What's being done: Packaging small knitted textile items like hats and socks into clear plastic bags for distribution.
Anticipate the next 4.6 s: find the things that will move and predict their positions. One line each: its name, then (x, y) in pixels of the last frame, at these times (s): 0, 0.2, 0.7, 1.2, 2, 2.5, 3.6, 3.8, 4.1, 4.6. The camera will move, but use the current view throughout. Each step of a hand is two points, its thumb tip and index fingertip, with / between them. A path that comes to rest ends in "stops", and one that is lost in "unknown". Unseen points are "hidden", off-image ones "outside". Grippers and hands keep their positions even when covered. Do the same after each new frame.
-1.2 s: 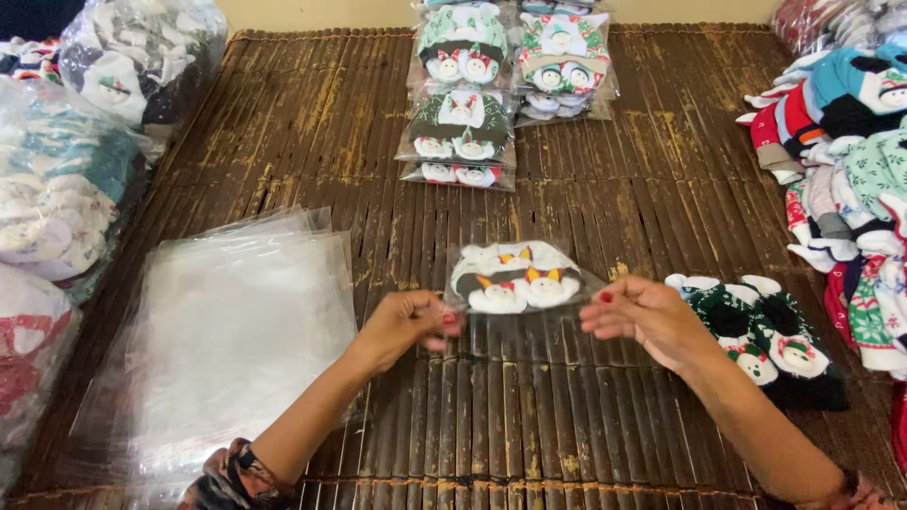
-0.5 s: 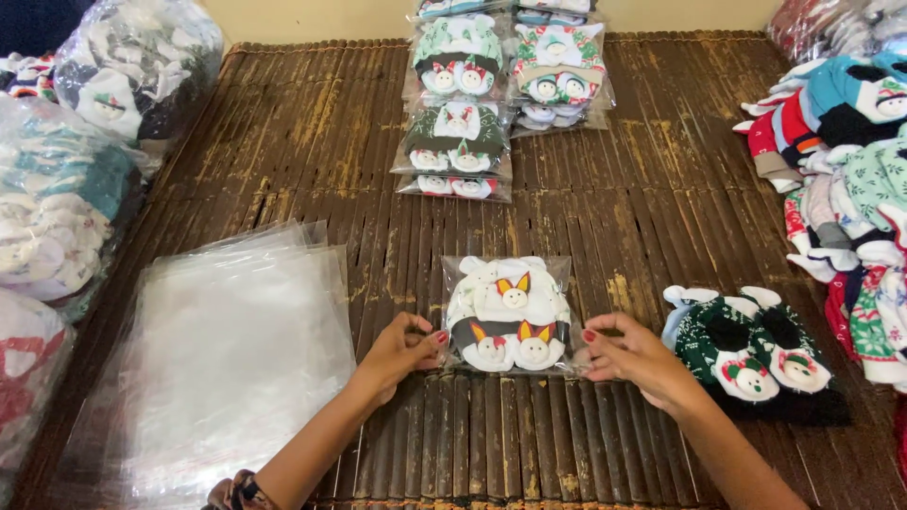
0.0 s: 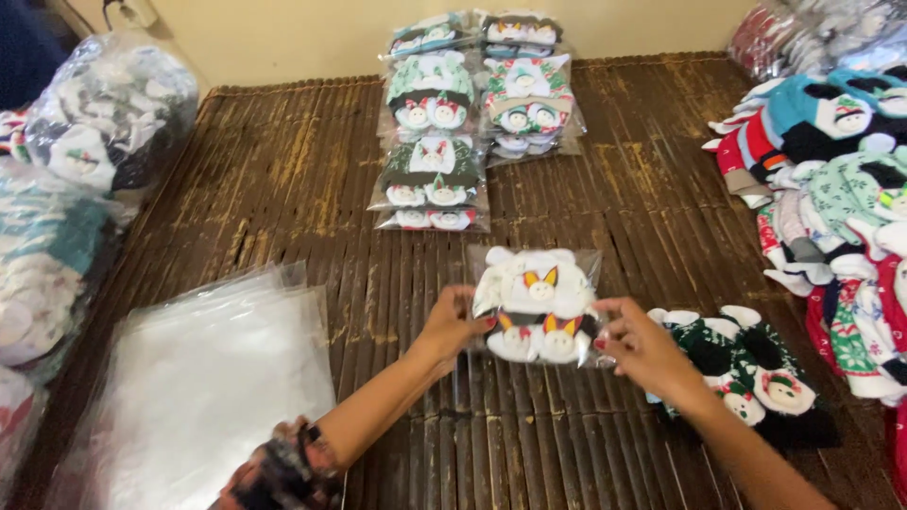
bagged white hat and booties set: (534, 306) (566, 245) (549, 184) (546, 182) (531, 189) stops
dark green snowflake baby hat: (747, 381) (747, 381) (747, 381) (747, 381) (740, 364) (549, 389) (503, 358) stops
green bootie with bear face: (726, 382) (726, 382) (726, 382) (726, 382) (592, 392) (510, 399) (475, 374) (476, 371) (478, 372) (502, 339)
green bootie with bear face: (775, 373) (775, 373) (775, 373) (775, 373) (651, 386) (564, 395) (520, 361) (563, 334) (587, 350) (587, 346)
left hand: (507, 322)/(484, 297) (526, 261)/(512, 231) (513, 219)/(512, 191) (533, 240)/(538, 222) (518, 388)/(534, 367) (498, 345)/(501, 353) (457, 357)/(451, 332) (459, 361)/(448, 329) (456, 353)/(441, 321) (459, 349)/(445, 339)
right hand: (604, 343)/(598, 304) (626, 308)/(620, 276) (668, 361)/(655, 346) (711, 453)/(709, 383) (758, 336)/(747, 322) (523, 452)/(518, 402) (543, 350)/(537, 338) (599, 324)/(592, 311) (596, 330)/(591, 310) (535, 354)/(522, 337)

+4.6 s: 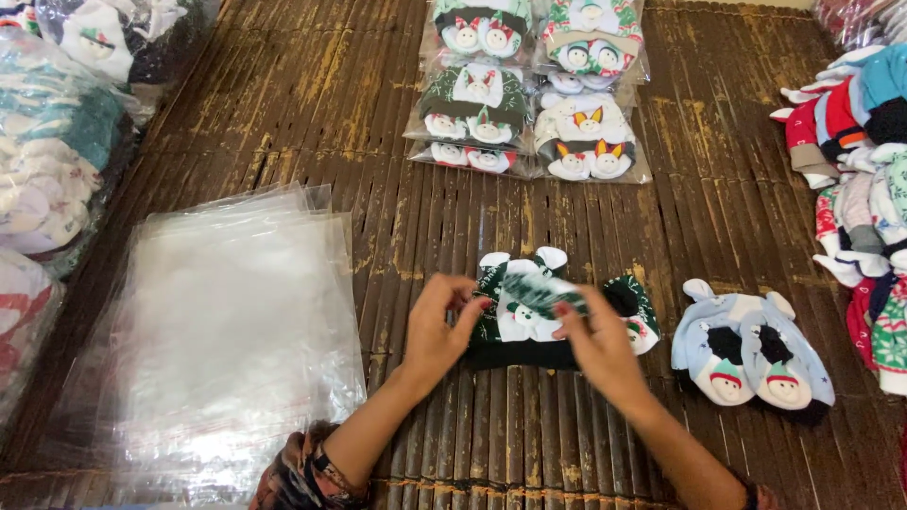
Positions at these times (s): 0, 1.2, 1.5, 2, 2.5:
green bootie with bear face: (531, 295) (532, 354) (514, 369) stops
left hand: (490, 300)/(477, 287) (530, 339)/(529, 334) (502, 312)/(504, 302) (491, 317)/(473, 264) (482, 314)/(486, 272)
right hand: (568, 314)/(556, 295) (540, 377)/(536, 352) (516, 398)/(512, 370) (552, 382)/(542, 365) (524, 398)/(516, 381)

